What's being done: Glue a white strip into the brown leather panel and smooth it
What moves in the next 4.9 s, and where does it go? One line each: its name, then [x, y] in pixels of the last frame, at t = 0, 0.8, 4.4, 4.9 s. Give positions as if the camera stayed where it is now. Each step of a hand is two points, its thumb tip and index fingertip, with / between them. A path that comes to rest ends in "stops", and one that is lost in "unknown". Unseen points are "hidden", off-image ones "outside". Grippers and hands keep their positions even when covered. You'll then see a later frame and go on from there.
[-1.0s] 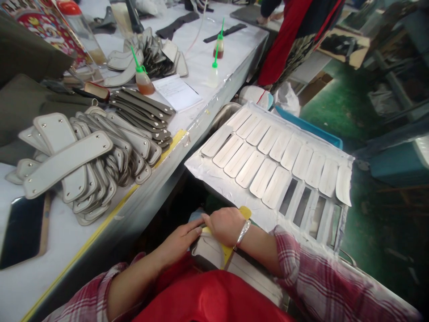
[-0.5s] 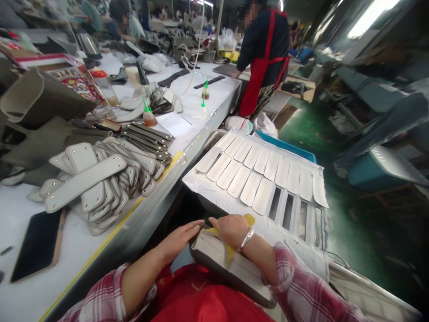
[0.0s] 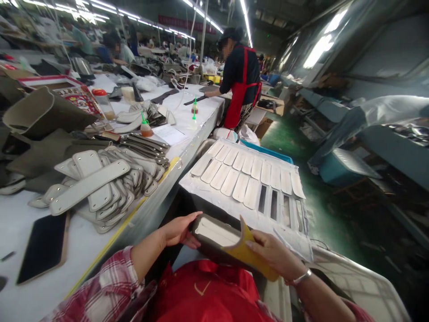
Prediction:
brown leather bag panel with white insert: [227, 243] [233, 249] [239, 240] [240, 243]
yellow curved smoothing tool: [256, 253] [200, 267] [188, 245] [194, 247]
left hand: [198, 213]/[203, 214] [187, 211]/[204, 214] [209, 206]/[213, 214] [209, 210]/[212, 214]
right hand: [245, 241]/[245, 247] [204, 248]/[206, 257] [200, 238]/[191, 244] unknown

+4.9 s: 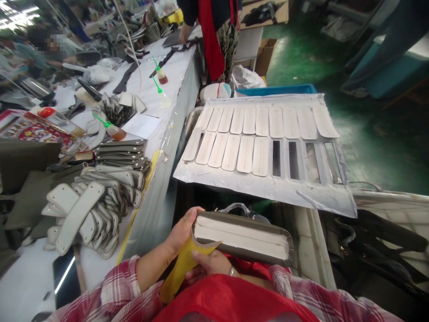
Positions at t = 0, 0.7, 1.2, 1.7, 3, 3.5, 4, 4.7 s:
brown leather bag panel with white insert: [243, 239] [243, 239] [235, 247] [235, 240] [246, 246] [234, 247] [236, 241] [230, 245]
yellow curved smoothing tool: [183, 262] [193, 263] [199, 271] [202, 256] [209, 257] [360, 287] [315, 241] [212, 263]
left hand: [195, 210]/[203, 212] [193, 211]/[202, 211] [182, 216]/[199, 215] [183, 214]/[199, 212] [197, 212]/[205, 210] [182, 242]/[186, 222] [192, 238]/[189, 218] [191, 252]/[188, 215]

